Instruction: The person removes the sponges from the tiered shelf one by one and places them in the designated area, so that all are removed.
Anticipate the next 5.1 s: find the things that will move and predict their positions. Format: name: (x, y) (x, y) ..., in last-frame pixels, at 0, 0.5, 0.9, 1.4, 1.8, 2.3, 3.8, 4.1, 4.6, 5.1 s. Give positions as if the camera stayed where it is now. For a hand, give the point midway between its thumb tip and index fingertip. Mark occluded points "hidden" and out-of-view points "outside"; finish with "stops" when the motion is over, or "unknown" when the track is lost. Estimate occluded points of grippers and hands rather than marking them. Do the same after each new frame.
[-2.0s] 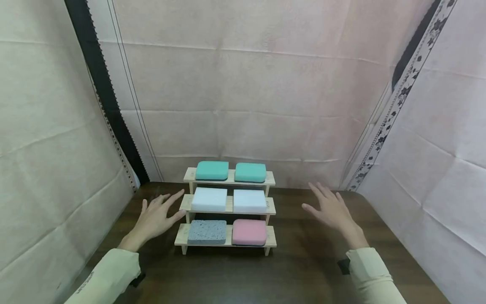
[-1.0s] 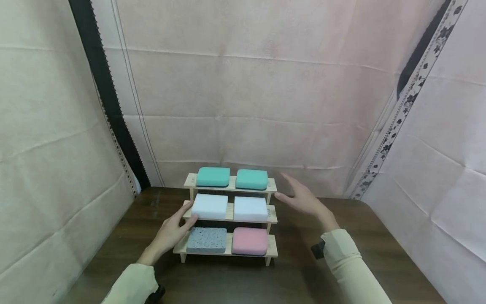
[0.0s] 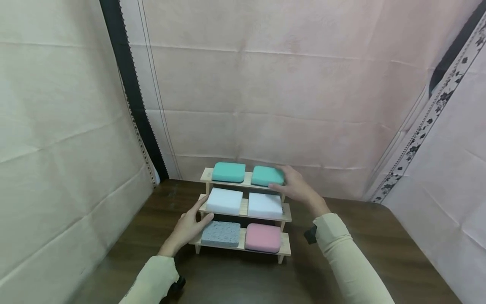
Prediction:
teal sponge: (268, 177) (281, 178) (296, 181) (308, 184) (312, 189) (313, 197) (310, 223) stops
right hand: (270, 175) (284, 176) (299, 180) (311, 183) (315, 187) (316, 196) (311, 221) stops

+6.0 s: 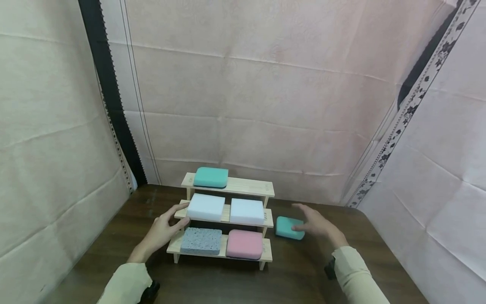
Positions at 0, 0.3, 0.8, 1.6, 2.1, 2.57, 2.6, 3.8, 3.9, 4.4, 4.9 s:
right hand: (290, 216) (289, 211) (283, 202) (277, 193) (271, 188) (265, 186) (265, 186) (241, 179) (239, 179) (226, 175) (217, 173)

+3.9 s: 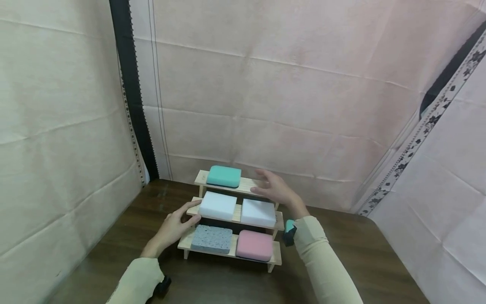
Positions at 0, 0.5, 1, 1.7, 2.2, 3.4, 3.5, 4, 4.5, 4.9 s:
teal sponge: (224, 177) (224, 177) (224, 177) (226, 178) (233, 178) (257, 180) (260, 180) (276, 184) (300, 187) (310, 192)
right hand: (251, 179) (239, 175) (230, 172) (230, 174) (236, 174) (262, 178) (264, 178) (280, 181) (302, 185) (315, 189)

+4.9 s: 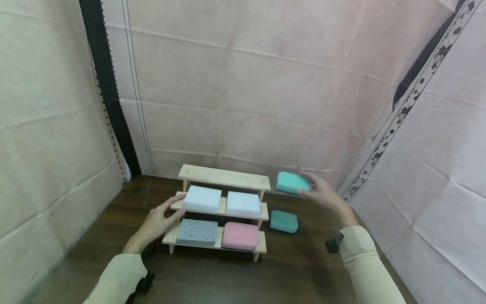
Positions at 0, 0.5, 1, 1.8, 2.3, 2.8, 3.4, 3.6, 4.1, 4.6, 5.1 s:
teal sponge: (293, 183) (309, 201) (314, 217) (314, 226) stops
right hand: (297, 180) (311, 200) (316, 215) (317, 226) (310, 216) (305, 210) (294, 206) (292, 206) (288, 206) (280, 204) (271, 206)

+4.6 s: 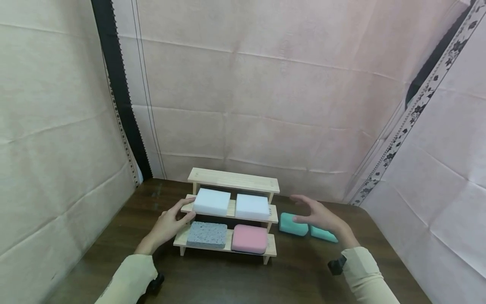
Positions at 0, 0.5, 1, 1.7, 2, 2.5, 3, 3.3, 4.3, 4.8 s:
white sponge: (252, 206) (252, 206) (252, 206) (252, 206) (252, 206) (252, 207) (255, 208) (257, 209) (272, 211) (278, 214)
right hand: (289, 206) (281, 208) (273, 209) (266, 209) (264, 207) (261, 208) (263, 210) (265, 211) (281, 213) (286, 215)

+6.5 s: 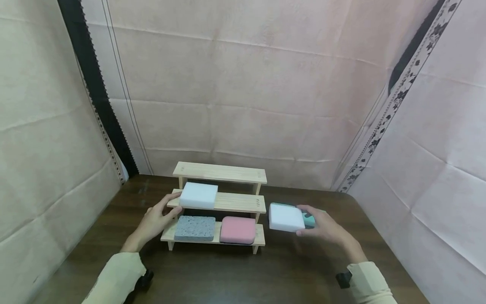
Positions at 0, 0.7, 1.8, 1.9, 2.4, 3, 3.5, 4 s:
white sponge: (287, 218) (286, 227) (286, 236) stops
right hand: (295, 218) (294, 225) (293, 235) (293, 235) (295, 234) (297, 227) (291, 218) (280, 213)

